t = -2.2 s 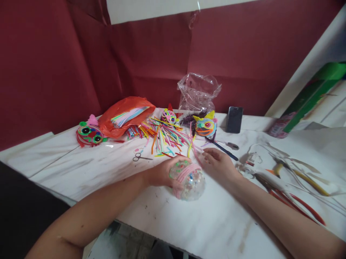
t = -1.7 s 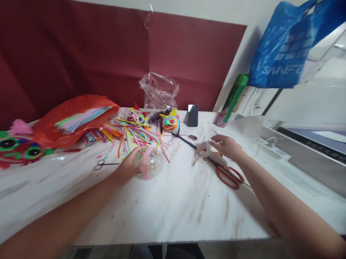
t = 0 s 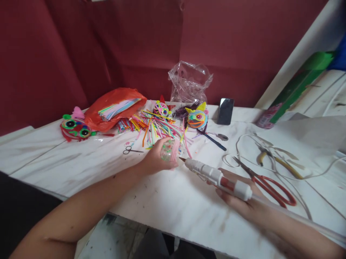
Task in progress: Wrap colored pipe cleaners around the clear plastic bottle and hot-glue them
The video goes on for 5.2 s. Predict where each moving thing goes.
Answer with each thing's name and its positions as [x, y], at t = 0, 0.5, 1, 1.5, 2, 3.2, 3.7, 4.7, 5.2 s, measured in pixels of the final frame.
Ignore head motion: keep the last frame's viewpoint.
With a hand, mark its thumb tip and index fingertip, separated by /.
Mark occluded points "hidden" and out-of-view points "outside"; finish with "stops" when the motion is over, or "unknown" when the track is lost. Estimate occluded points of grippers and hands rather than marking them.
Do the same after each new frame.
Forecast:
clear plastic bottle wrapped with pink pipe cleaners: [171, 153] [171, 153] [172, 153] [172, 153] [172, 153] [172, 153] [172, 154] [170, 152] [161, 140]
white hot glue gun: [216, 178] [210, 181] [212, 180] [211, 181] [212, 180] [215, 178] [214, 179] [252, 143] [248, 146]
left hand: [178, 166]/[171, 139] [178, 167]/[173, 140] [178, 167]/[172, 140] [178, 167]/[172, 140] [177, 167]/[172, 140] [177, 169]/[173, 140] [177, 168]/[173, 140] [175, 160]/[169, 138] [165, 143]/[156, 129]
right hand: [218, 189]/[217, 192] [213, 190]/[212, 194] [213, 189]/[216, 195] [214, 189]/[216, 196] [215, 188]/[219, 195] [215, 186]/[221, 193] [216, 188]/[223, 194] [247, 149]/[250, 150] [233, 142]/[229, 143]

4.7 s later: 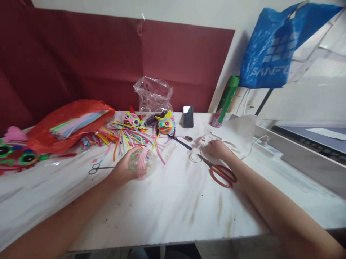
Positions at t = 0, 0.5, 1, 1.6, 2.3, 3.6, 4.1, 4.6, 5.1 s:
clear plastic bottle wrapped with pink pipe cleaners: [142, 163] [132, 152] [148, 187] [149, 179] [146, 175] [152, 187] [150, 186] [149, 180] [148, 178]
white hot glue gun: [207, 142] [205, 146] [203, 149] stops
left hand: [147, 170]/[141, 148] [136, 155]/[127, 142] [141, 208]/[154, 170] [144, 191]/[151, 163] [145, 189]/[149, 160] [147, 206]/[156, 167] [145, 207]/[156, 167] [147, 196]/[153, 162] [146, 193]/[151, 160]
right hand: [207, 147]/[209, 147] [195, 144]/[194, 145] [162, 157]/[166, 160] [164, 140]/[166, 140] [160, 138]/[160, 139] [152, 141]/[149, 143] [145, 143]/[142, 144] [137, 144]/[140, 148] [139, 146]/[148, 145]

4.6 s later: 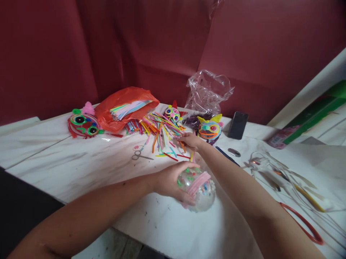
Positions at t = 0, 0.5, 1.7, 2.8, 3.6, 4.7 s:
left hand: [198, 209]/[199, 167] [196, 204]/[197, 164] [196, 206]/[198, 164] [176, 215]/[204, 169] [179, 212]/[204, 168] [177, 216]/[205, 169]
right hand: [175, 139]/[177, 144] [181, 143]/[190, 145] [189, 149]/[190, 153] [156, 124]/[157, 125] [155, 124]/[155, 124] [154, 125]/[154, 126]

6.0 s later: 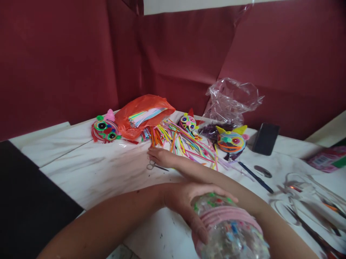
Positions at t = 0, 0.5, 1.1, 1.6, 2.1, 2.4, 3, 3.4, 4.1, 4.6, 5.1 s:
clear plastic bottle wrapped with pink pipe cleaners: [228, 229] [229, 241] [227, 245] [228, 248] [227, 240] [217, 201] [205, 183] [205, 179] stops
pink pipe cleaner: hidden hidden hidden hidden [192, 150] [195, 152] [227, 150] [228, 150] [245, 168] [250, 169] [251, 172]
long pink pipe cleaner: hidden hidden hidden hidden hidden hidden hidden outside [305, 236] [294, 216] [294, 216]
mint green pipe cleaner: hidden hidden hidden hidden hidden hidden hidden hidden [244, 149] [327, 195] outside
left hand: outside/[236, 201] outside/[236, 214] outside/[234, 213] outside/[235, 215] outside/[232, 207] [221, 220]/[219, 180] [214, 192]/[208, 166] [214, 189]/[203, 161] [214, 192]/[203, 161] [214, 192]/[203, 161] [212, 188]/[203, 161]
right hand: [149, 159]/[147, 160] [175, 153]/[176, 154] [172, 151]/[174, 157] [176, 156]/[179, 157] [186, 153]/[191, 156] [191, 151]/[194, 154] [222, 150]/[229, 158] [240, 180]/[239, 182] [226, 179]/[227, 184] [224, 179]/[226, 185] [224, 182]/[224, 186]

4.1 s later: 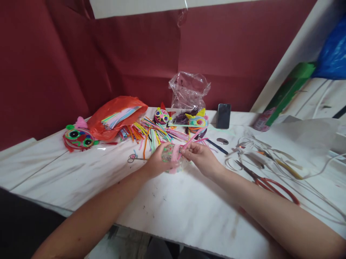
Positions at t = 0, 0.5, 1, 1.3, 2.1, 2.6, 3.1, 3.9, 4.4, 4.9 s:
clear plastic bottle wrapped with pink pipe cleaners: [173, 158] [173, 157] [173, 158] [173, 159] [169, 158] [167, 156] [165, 154] [172, 157] [169, 155] [168, 155]
pink pipe cleaner: [192, 140] [196, 139] [196, 141] [196, 143] [187, 146] [193, 141] [189, 141] [189, 142] [199, 135] [198, 136]
mint green pipe cleaner: [189, 126] [232, 142] [242, 151] [242, 165] [226, 125] [199, 124] hidden hidden hidden hidden
left hand: [179, 164]/[172, 144] [179, 165]/[172, 144] [178, 162]/[172, 145] [177, 163]/[172, 145] [172, 164]/[171, 145] [170, 162]/[170, 145] [168, 158]/[168, 143] [173, 164]/[172, 144] [168, 160]/[169, 143] [170, 160]/[168, 142]
right hand: [180, 150]/[185, 155] [179, 151]/[185, 156] [179, 153]/[184, 157] [178, 153]/[186, 159] [195, 132]/[197, 138] [208, 125]/[208, 129] [206, 133]/[210, 137] [188, 140]/[188, 146] [219, 112]/[218, 114] [222, 113]/[222, 111]

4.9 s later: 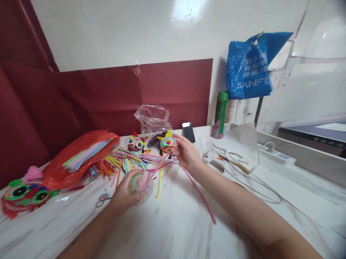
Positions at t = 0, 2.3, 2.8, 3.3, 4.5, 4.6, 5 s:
pink pipe cleaner: [163, 160] [165, 163] [163, 161] [165, 162] [159, 169] stops
right hand: [175, 138]/[174, 137] [177, 137]/[174, 139] [173, 139]/[172, 139] [176, 138]/[174, 141] [148, 183]/[153, 184] [149, 182]/[152, 182] [149, 186]/[151, 183]

